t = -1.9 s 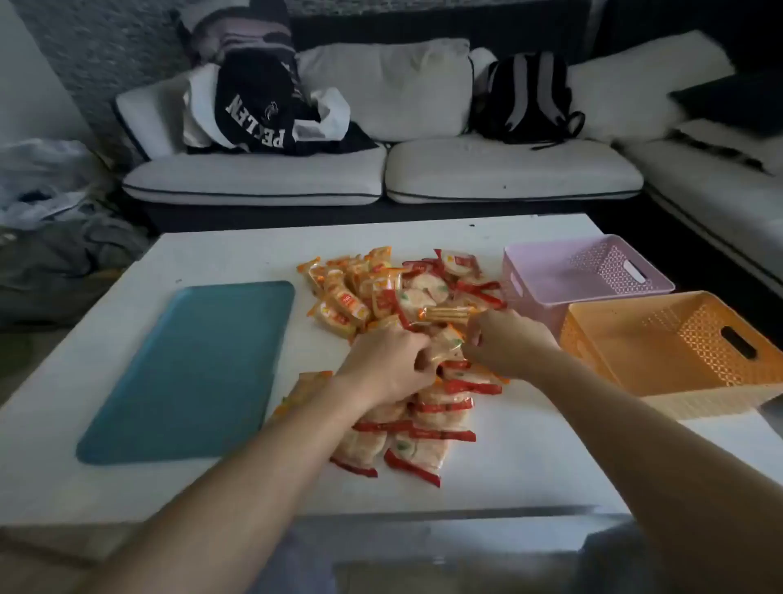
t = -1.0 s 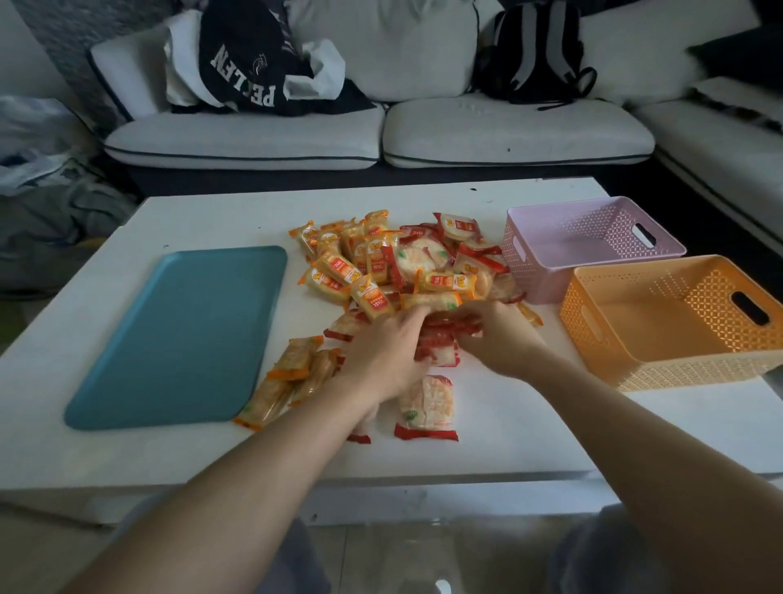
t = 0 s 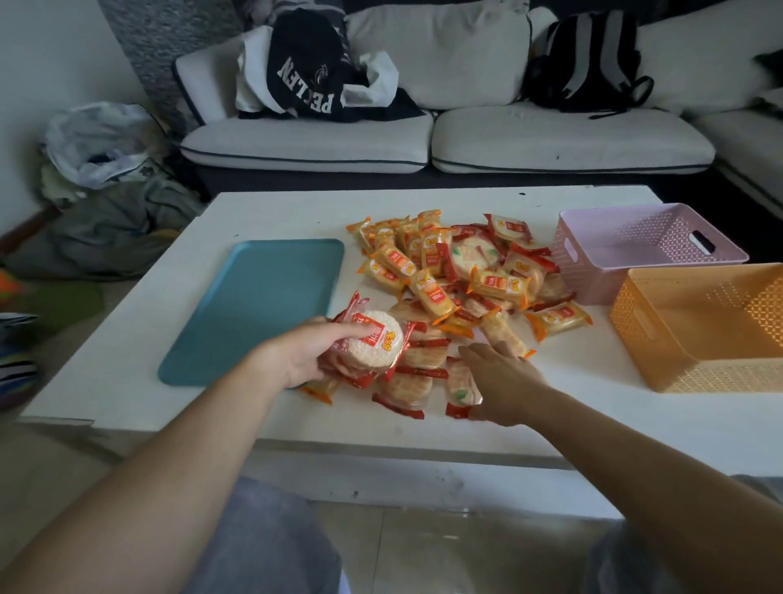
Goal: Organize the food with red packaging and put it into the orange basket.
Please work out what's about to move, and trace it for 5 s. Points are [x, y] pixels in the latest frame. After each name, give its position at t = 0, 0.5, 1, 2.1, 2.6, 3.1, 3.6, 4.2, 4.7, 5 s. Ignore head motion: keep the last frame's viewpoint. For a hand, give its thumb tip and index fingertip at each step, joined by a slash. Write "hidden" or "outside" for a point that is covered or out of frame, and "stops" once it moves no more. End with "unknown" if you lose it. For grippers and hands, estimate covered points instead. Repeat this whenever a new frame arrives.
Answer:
bunch of red rice cracker packets: [371, 343] [347, 326] [386, 353] [416, 362] [532, 252] [728, 321] hidden hidden hidden hidden
bunch of red rice cracker packets: [462, 387] [430, 344] [434, 332] [436, 308] [670, 238] [777, 295] hidden hidden hidden hidden
red rice cracker packet: hidden hidden hidden hidden hidden hidden [574, 339] [559, 314] [580, 305] [573, 309]
red rice cracker packet: hidden hidden hidden hidden hidden hidden [608, 333] [583, 365] [608, 315] [607, 306]
left hand: [381, 338]/[371, 336] [350, 304]/[356, 323] [398, 344]/[389, 352] [427, 362]/[408, 336] [540, 241]/[520, 241] [737, 264]/[688, 251] [601, 341]/[590, 309] [558, 296]/[572, 295] [617, 315]/[613, 275] [591, 312]/[588, 275]
right hand: [463, 415]/[461, 350] [409, 346]/[433, 352] [423, 329]/[452, 332] [425, 320]/[444, 314] [633, 253]/[648, 246] outside/[776, 298] [629, 321]/[628, 312] [589, 351]/[572, 324] [624, 296]/[609, 291] [622, 294]/[616, 278]

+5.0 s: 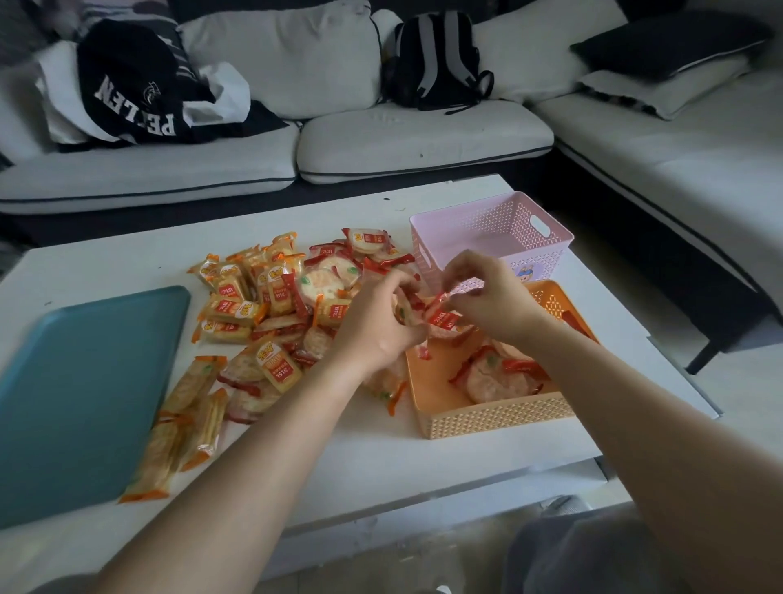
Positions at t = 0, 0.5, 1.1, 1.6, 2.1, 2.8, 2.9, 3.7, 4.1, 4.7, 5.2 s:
red rice cracker packet: [414, 328] [409, 346] [408, 346] [416, 351] [414, 347] [426, 348] [426, 347] hidden hidden hidden hidden
red rice cracker packet: [445, 318] [432, 328] [423, 330] hidden hidden hidden hidden hidden hidden hidden hidden
red rice cracker packet: [495, 377] [495, 377] [495, 377] [472, 373] [447, 340] hidden hidden hidden hidden hidden hidden
red rice cracker packet: hidden hidden hidden hidden [492, 364] [486, 355] [485, 354] [462, 354] [445, 341] hidden hidden
left hand: [431, 328]/[421, 289] [409, 348]/[407, 311] [433, 354]/[412, 313] [425, 351]/[421, 319] [434, 346]/[415, 298] [438, 341]/[429, 317] [438, 341]/[428, 315] [442, 335]/[441, 312] [440, 338]/[438, 312] [462, 355]/[447, 289] [456, 343]/[452, 312]
right hand: [458, 302]/[446, 289] [446, 319]/[456, 326] [443, 326]/[436, 321] [485, 386]/[444, 344] [446, 313]/[464, 321] [479, 340]/[501, 322] [492, 333]/[502, 317] [467, 367]/[466, 344] [490, 316]/[499, 312] [471, 324]/[450, 312] [548, 333]/[534, 314]

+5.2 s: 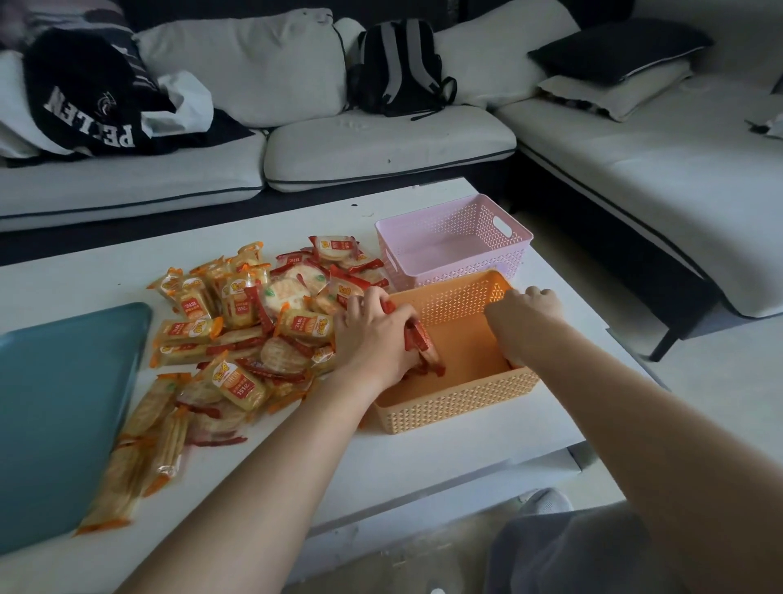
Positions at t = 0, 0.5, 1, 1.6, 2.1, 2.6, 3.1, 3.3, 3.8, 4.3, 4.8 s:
red rice cracker packet: [516, 343] [444, 335] [436, 334] [433, 331] [433, 331] [433, 331] [433, 331] [433, 331] [433, 331] [433, 331] hidden
bunch of red rice cracker packets: hidden hidden hidden hidden [191, 384] [137, 349] [122, 333] [131, 364] [190, 419] [189, 402] [180, 312]
bunch of red rice cracker packets: hidden hidden hidden [246, 342] [246, 342] [246, 342] [236, 343] [236, 336] [241, 364] [237, 353] [311, 276]
left hand: [423, 346]/[418, 315] [423, 352]/[415, 319] [422, 347]/[412, 306] [206, 369]/[210, 355] [224, 413]/[215, 362] [146, 349]/[147, 338] [134, 326]/[130, 320] [152, 356]/[158, 351] [217, 383]/[222, 377] [214, 377]/[217, 373] [208, 287]/[197, 278]
right hand: [511, 330]/[498, 313] [433, 309]/[441, 298] [452, 326]/[438, 327] [291, 378]/[268, 359] [255, 299]/[268, 306] [253, 294]/[258, 270] [221, 363]/[237, 319] [216, 343]/[239, 319] [249, 345]/[235, 377] [252, 342]/[232, 374] [319, 261]/[329, 272]

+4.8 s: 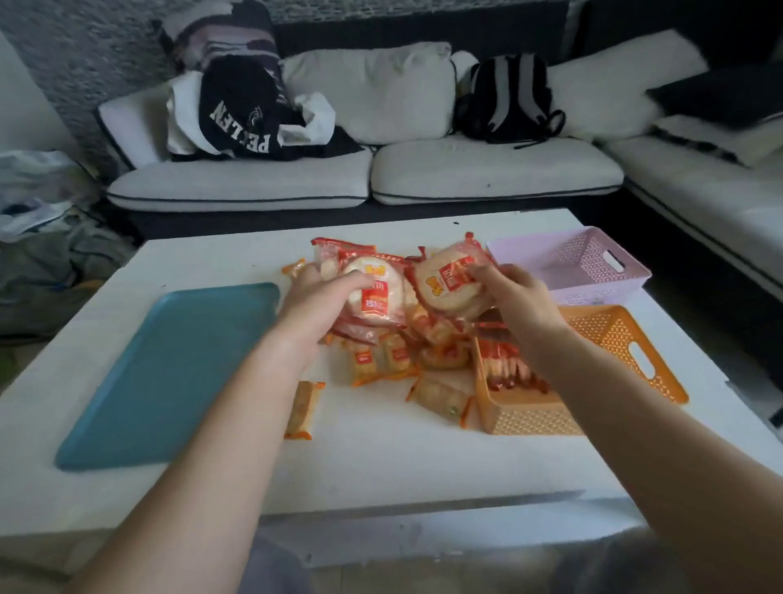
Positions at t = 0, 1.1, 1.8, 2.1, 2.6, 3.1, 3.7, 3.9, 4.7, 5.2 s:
bunch of red rice cracker packets: [367, 291] [560, 384] [589, 381] stops
bunch of red rice cracker packets: [453, 279] [622, 388] [636, 377] [636, 377] [636, 377] [634, 354] [635, 377] [634, 374] [631, 369] [613, 354]
left hand: [381, 275]/[358, 268] [562, 365]/[554, 362] [556, 295]/[563, 291] [558, 289]/[575, 283] [553, 329]/[563, 326] [553, 322]/[559, 331] [583, 347]/[581, 337] [586, 348]/[581, 336] [580, 348]/[578, 336] [575, 347]/[577, 332]
right hand: [467, 267]/[467, 278] [575, 356]/[572, 371] [579, 311]/[565, 287] [577, 300]/[600, 317] [599, 337]/[609, 328] [625, 307]/[599, 304] [616, 322]/[607, 308] [643, 367]/[607, 340] [634, 357]/[628, 351] [634, 341]/[626, 341]

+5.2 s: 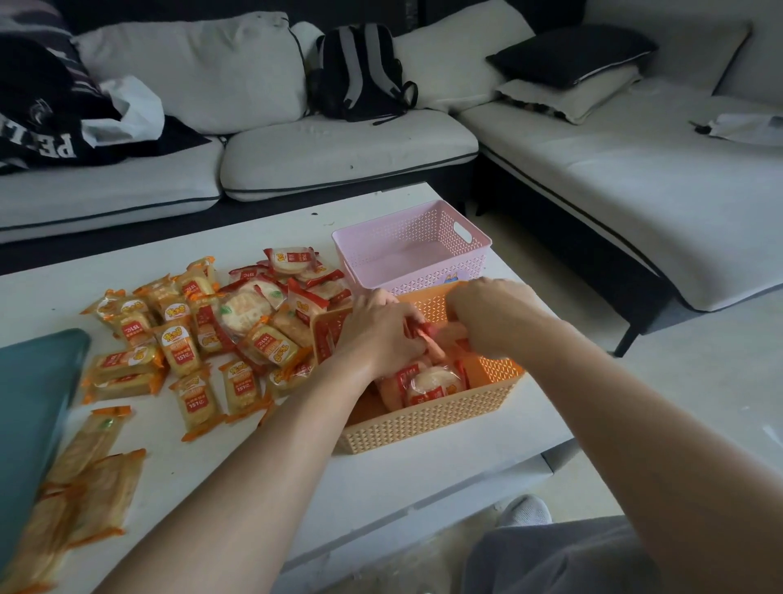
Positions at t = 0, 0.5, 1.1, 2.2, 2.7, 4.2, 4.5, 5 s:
bunch of red rice cracker packets: [423, 383] [423, 383] [404, 356] [439, 371] [442, 335] [470, 342] [460, 335] hidden
bunch of red rice cracker packets: [453, 340] [431, 331] [448, 335] [444, 327] hidden hidden hidden hidden
bunch of red rice cracker packets: hidden hidden hidden hidden hidden [302, 305] [302, 305] [292, 284]
left hand: [423, 337]/[426, 319] [418, 330]/[411, 325] [392, 326]/[391, 320] [450, 360]/[421, 357] [441, 334]/[423, 318] [460, 310]/[462, 312] [450, 318]/[461, 321] [223, 314]/[238, 293]
right hand: [473, 320]/[466, 322] [450, 322]/[424, 311] [460, 299]/[437, 294] [451, 324]/[447, 335] [462, 286]/[459, 300] [480, 309]/[477, 308] [485, 304]/[482, 299] [290, 296]/[301, 291]

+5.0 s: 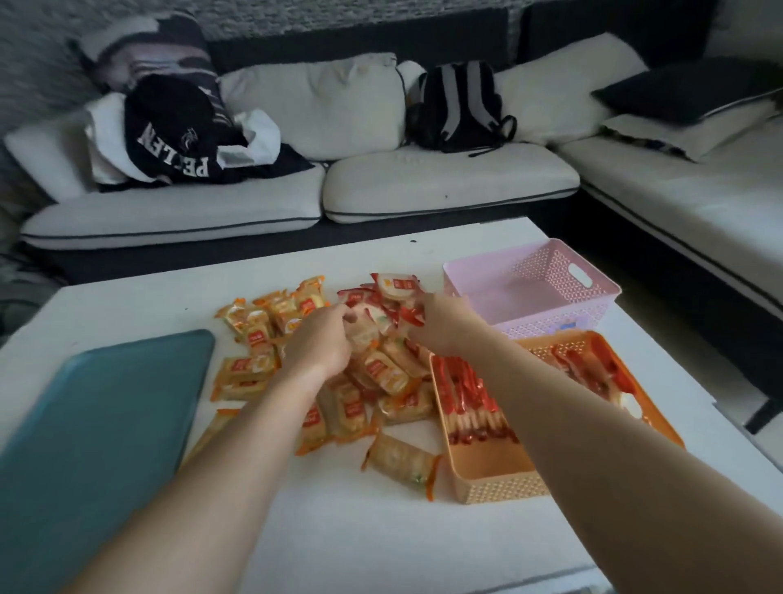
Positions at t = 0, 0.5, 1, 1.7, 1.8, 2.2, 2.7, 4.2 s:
bunch of red rice cracker packets: [365, 325] [344, 322] [314, 287] [345, 272] [354, 281] [353, 288] [353, 281] [496, 392]
bunch of red rice cracker packets: [412, 315] [408, 288] [365, 294] [392, 276] [392, 278] [388, 286] [388, 274] [558, 352]
left hand: [341, 335]/[354, 315] [349, 329]/[322, 309] [325, 282]/[308, 272] [357, 256]/[353, 267] [370, 262]/[361, 275] [368, 274]/[351, 286] [361, 264]/[366, 277] [531, 378]/[456, 320]
right hand: [408, 326]/[416, 321] [410, 271]/[410, 269] [373, 291]/[362, 286] [412, 262]/[408, 266] [408, 263]/[407, 270] [397, 279]/[401, 282] [387, 264]/[386, 276] [558, 360]/[589, 315]

